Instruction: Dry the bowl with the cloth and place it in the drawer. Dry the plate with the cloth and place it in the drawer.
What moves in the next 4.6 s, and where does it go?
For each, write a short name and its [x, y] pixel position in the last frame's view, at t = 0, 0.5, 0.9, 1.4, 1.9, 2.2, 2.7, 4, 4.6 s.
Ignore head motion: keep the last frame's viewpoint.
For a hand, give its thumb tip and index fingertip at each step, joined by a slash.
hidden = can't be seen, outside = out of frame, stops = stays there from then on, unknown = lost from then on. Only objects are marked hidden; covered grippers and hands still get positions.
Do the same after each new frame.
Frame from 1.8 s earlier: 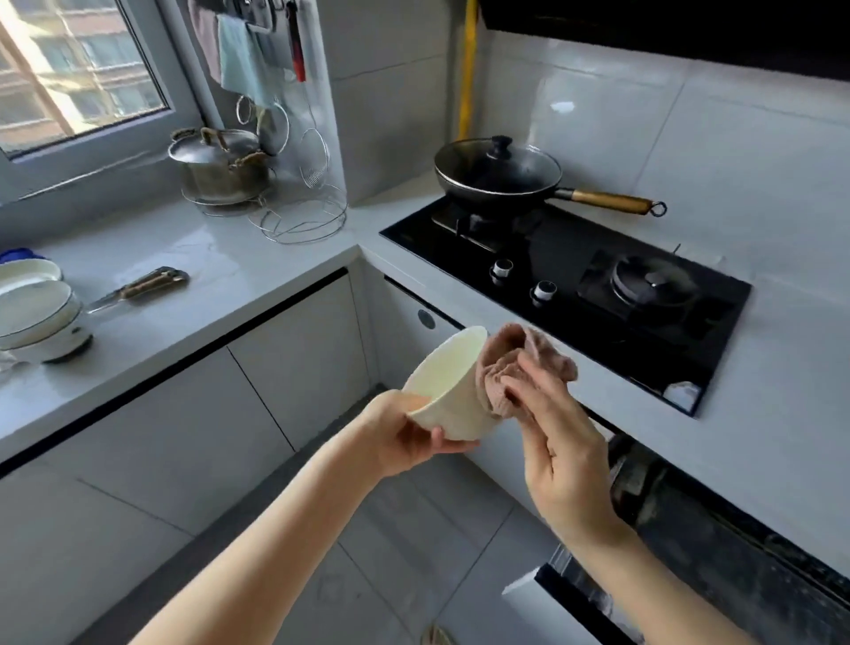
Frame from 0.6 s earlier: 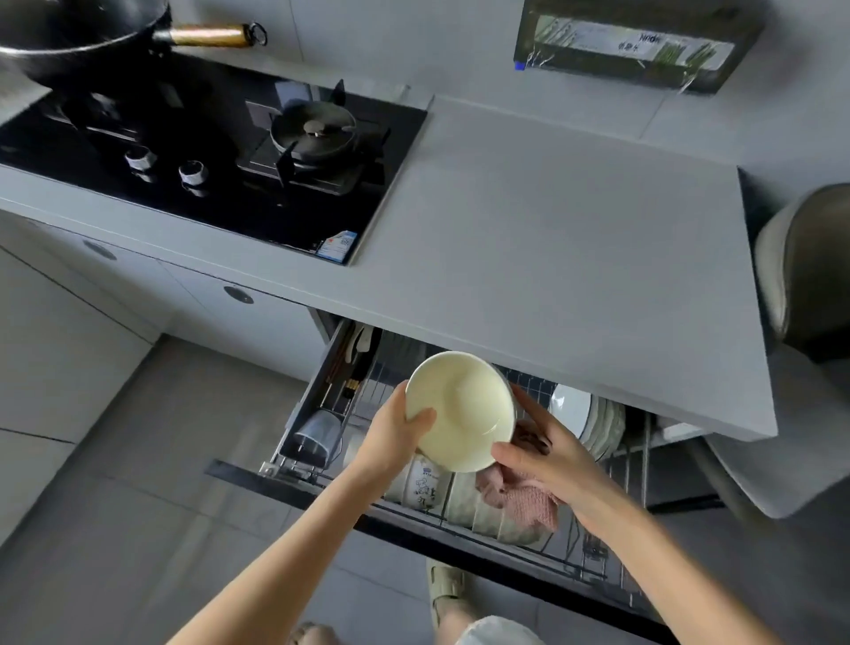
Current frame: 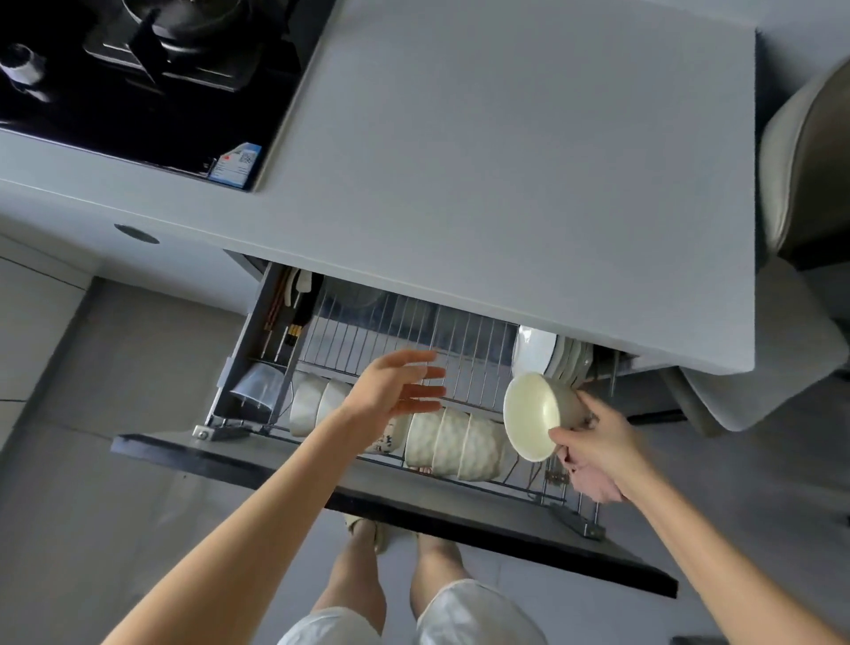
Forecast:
small cream bowl: [542, 416] [518, 451] [511, 450] [484, 484] hidden hidden hidden hidden hidden
dusty pink dish cloth: [591, 479] [544, 496] [524, 496] [334, 359] outside outside outside outside outside
left hand: [423, 372]/[437, 357] [373, 408]/[389, 394] [359, 412]/[375, 400] [279, 362]/[291, 358] outside outside outside outside outside
right hand: [547, 439]/[570, 392] [497, 461]/[526, 439] [492, 455]/[515, 439] [327, 369]/[321, 297] outside outside outside outside outside

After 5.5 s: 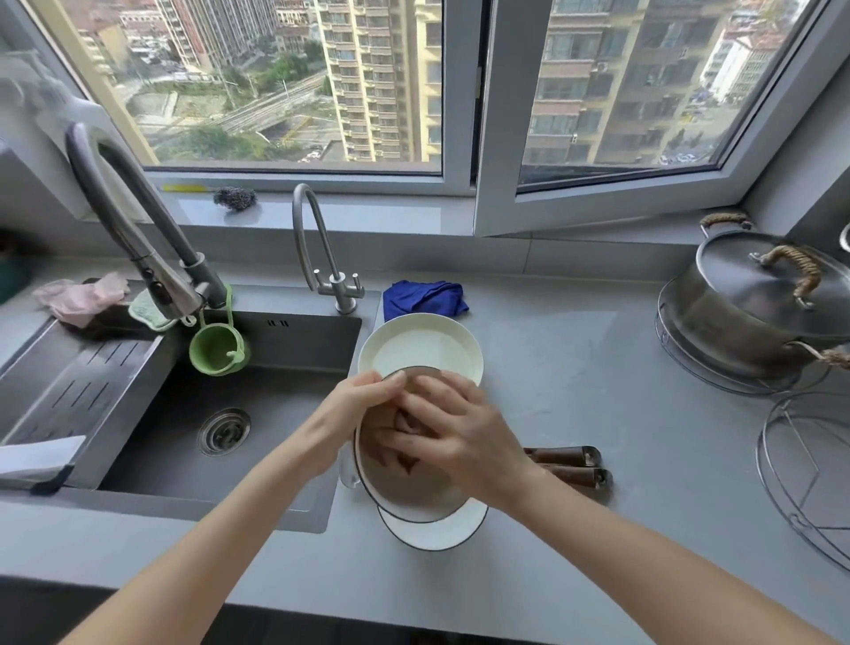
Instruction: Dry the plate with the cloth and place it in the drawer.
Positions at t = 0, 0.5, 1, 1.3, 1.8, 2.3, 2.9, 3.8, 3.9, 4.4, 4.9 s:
dusty pink dish cloth: [398, 432] [410, 431] [398, 431] [405, 473] [401, 456] [444, 456] [431, 449] [486, 373] [464, 369] [541, 297] [505, 243]
white bowl with dark rim: [414, 450] [412, 423] [429, 421] [438, 437] [448, 425] [475, 406] [458, 409] [419, 348] [427, 334] [468, 331] [446, 276]
left hand: [412, 376]/[415, 400] [375, 370]/[403, 384] [400, 353]/[408, 378] [403, 368]/[424, 383] [416, 370]/[430, 383] [446, 425]/[453, 416] [428, 412]/[440, 403] [408, 396]/[432, 375] [436, 397]/[452, 389] [441, 381]/[451, 362] [440, 331]/[466, 325]
right hand: [407, 416]/[385, 419] [409, 395]/[404, 415] [405, 463]/[390, 442] [425, 508]/[377, 474] [430, 498]/[392, 452] [460, 474]/[433, 441] [461, 474]/[421, 440] [457, 404]/[469, 343] [422, 415]/[444, 342] [514, 245]/[481, 234] [489, 265]/[487, 227]

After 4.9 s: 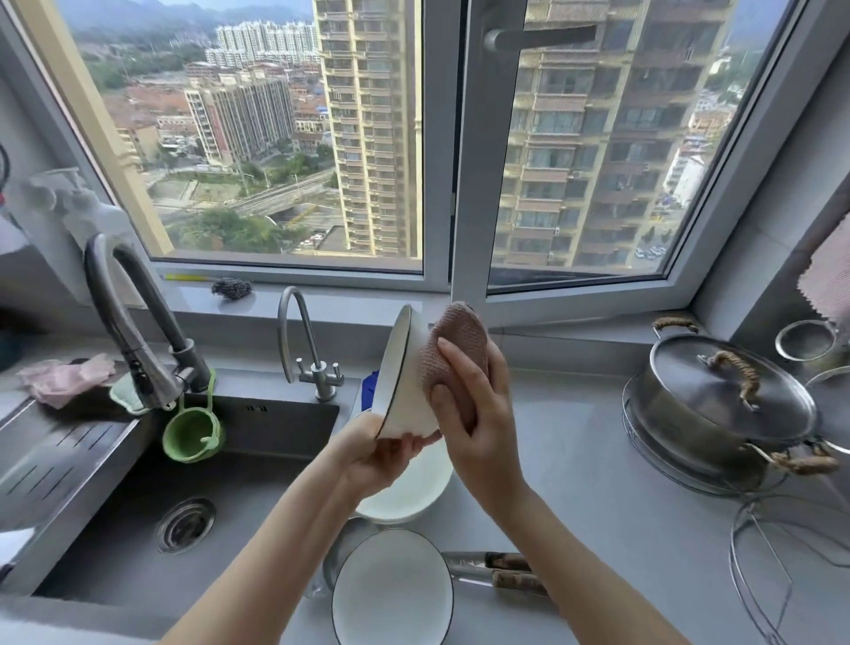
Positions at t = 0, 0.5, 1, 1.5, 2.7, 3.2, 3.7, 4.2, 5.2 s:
dusty pink dish cloth: [454, 356] [473, 359] [451, 395] [489, 445] [613, 593] hidden hidden hidden hidden
white bowl with dark rim: [412, 375] [409, 362] [423, 461] [410, 431] [520, 516] outside hidden hidden hidden
left hand: [404, 428]/[428, 424] [397, 397]/[393, 374] [381, 379]/[397, 388] [369, 375]/[382, 361] [465, 539]/[468, 527] outside unknown
right hand: [440, 376]/[440, 341] [461, 319]/[447, 299] [420, 372]/[402, 357] [434, 384]/[419, 401] [612, 523]/[595, 473] unknown

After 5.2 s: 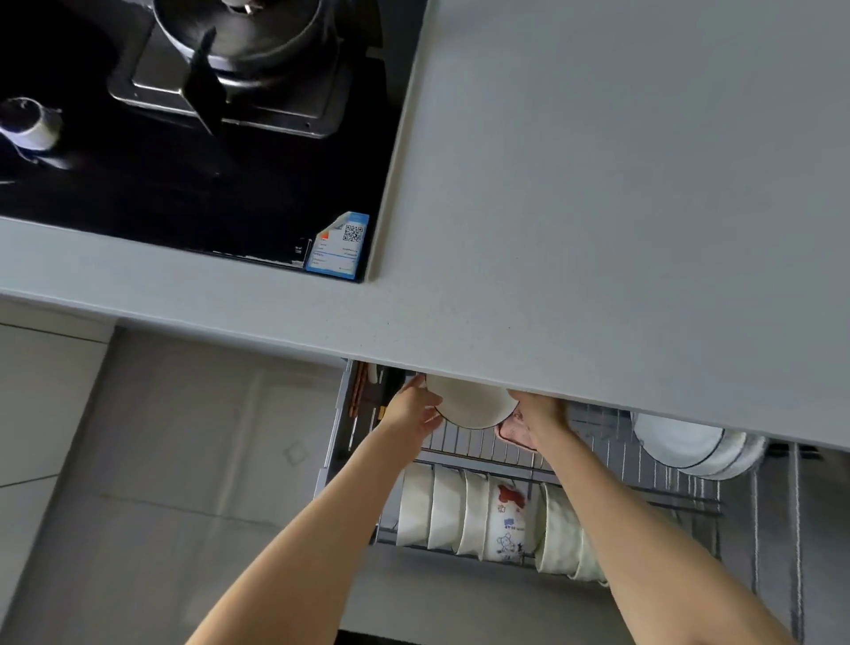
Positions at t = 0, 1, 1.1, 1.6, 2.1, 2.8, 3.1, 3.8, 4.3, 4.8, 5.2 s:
dusty pink dish cloth: [517, 430] [453, 501] [387, 523] outside hidden outside hidden hidden hidden hidden hidden
white bowl with dark rim: [471, 399] [448, 404] [448, 404] hidden hidden hidden hidden hidden hidden hidden hidden
left hand: [438, 407]/[435, 377] [299, 479]/[313, 451] [213, 525]/[236, 486] outside outside outside unknown
right hand: [503, 403]/[508, 389] [437, 450]/[458, 413] [363, 477]/[386, 427] outside unknown

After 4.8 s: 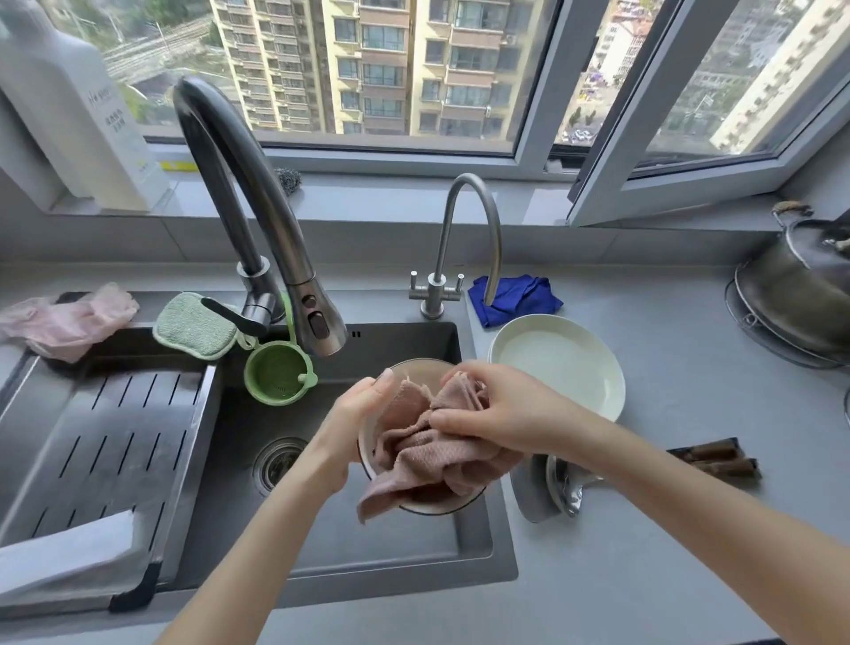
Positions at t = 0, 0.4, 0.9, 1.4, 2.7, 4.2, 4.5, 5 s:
dusty pink dish cloth: [432, 450] [458, 403] [441, 430] [434, 471] [470, 441] [505, 430] [504, 418] [575, 449]
white bowl with dark rim: [425, 436] [457, 419] [444, 409] [459, 409] [500, 408] [536, 392] [554, 375] [560, 396]
left hand: [401, 362]/[416, 392] [421, 360]/[425, 386] [413, 337]/[440, 364] [428, 343]/[451, 362] [459, 408]/[485, 374] [525, 371]/[526, 361] [513, 371]/[524, 327] [492, 403]/[533, 368]
right hand: [426, 417]/[433, 387] [411, 451]/[390, 398] [431, 488]/[395, 450] [458, 549]/[452, 525] [490, 454]/[446, 433] [520, 424]/[487, 416] [513, 440]/[488, 397] [604, 440]/[556, 435]

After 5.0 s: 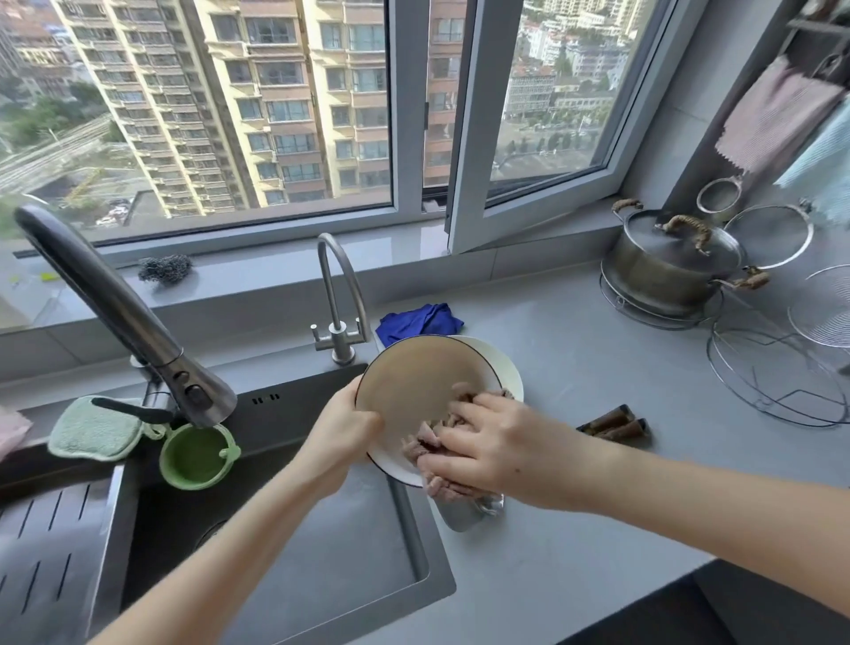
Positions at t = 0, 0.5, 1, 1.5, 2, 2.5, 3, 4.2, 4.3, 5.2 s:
dusty pink dish cloth: [441, 450] [490, 365] [593, 272] [654, 283] [679, 371] outside hidden hidden outside outside
white bowl with dark rim: [428, 407] [445, 347] [514, 335] [559, 262] [557, 346] [781, 490] outside outside outside outside
left hand: [375, 428]/[402, 389] [432, 408]/[459, 397] [479, 368]/[491, 370] [567, 308]/[536, 285] [515, 375]/[523, 338] [710, 482]/[738, 453] outside outside outside outside
right hand: [457, 435]/[428, 442] [456, 388]/[475, 323] [590, 265]/[568, 255] [635, 271]/[617, 263] [676, 404]/[642, 364] outside unknown

